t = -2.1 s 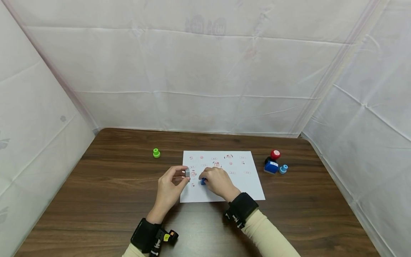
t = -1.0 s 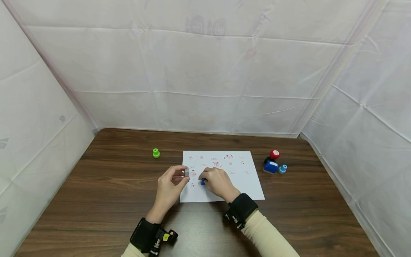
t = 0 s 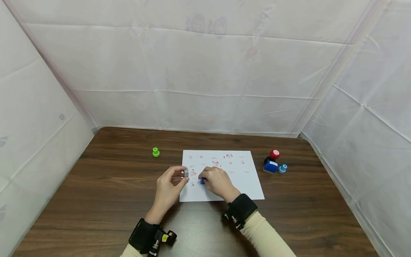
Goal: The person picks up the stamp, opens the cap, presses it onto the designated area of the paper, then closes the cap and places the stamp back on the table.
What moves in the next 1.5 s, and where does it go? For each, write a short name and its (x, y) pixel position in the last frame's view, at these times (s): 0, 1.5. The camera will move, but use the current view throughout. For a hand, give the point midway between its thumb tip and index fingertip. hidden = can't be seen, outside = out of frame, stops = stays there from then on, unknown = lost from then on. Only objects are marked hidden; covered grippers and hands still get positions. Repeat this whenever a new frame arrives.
blue rectangular stamp: (203, 181) (209, 171)
right hand: (196, 179) (202, 171)

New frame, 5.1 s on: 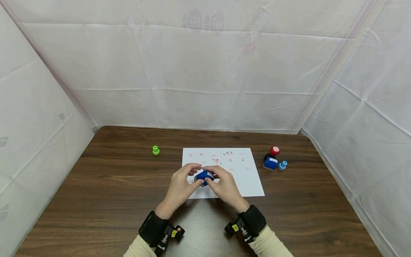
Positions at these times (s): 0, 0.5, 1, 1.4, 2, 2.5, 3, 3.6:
blue rectangular stamp: (204, 178) (203, 178) (199, 176) (189, 170) (162, 162) (147, 158) stops
translucent gray stamp cap: (196, 179) (193, 178) (191, 177) (189, 176) (164, 167) (148, 164) stops
left hand: (196, 174) (197, 176) (193, 176) (182, 170) (154, 161) (138, 157) stops
right hand: (199, 175) (197, 177) (197, 176) (202, 177) (212, 179) (217, 179) (218, 179) (223, 178)

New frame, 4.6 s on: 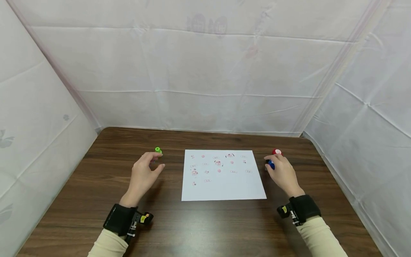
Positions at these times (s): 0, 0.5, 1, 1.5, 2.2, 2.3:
blue rectangular stamp: (272, 165) (270, 165) (270, 166) (269, 166) (261, 164) (258, 163)
translucent gray stamp cap: hidden (268, 170) (268, 170) (268, 170) (256, 166) (253, 166)
left hand: (157, 161) (166, 169) (169, 170) (173, 172) (180, 172) (181, 172)

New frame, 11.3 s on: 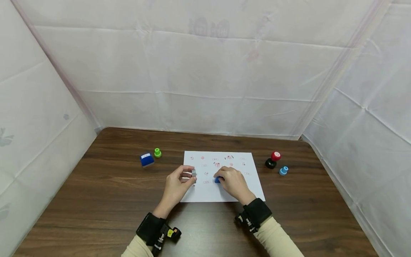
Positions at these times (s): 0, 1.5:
blue rectangular stamp: (218, 180) (223, 170)
right hand: (212, 178) (219, 167)

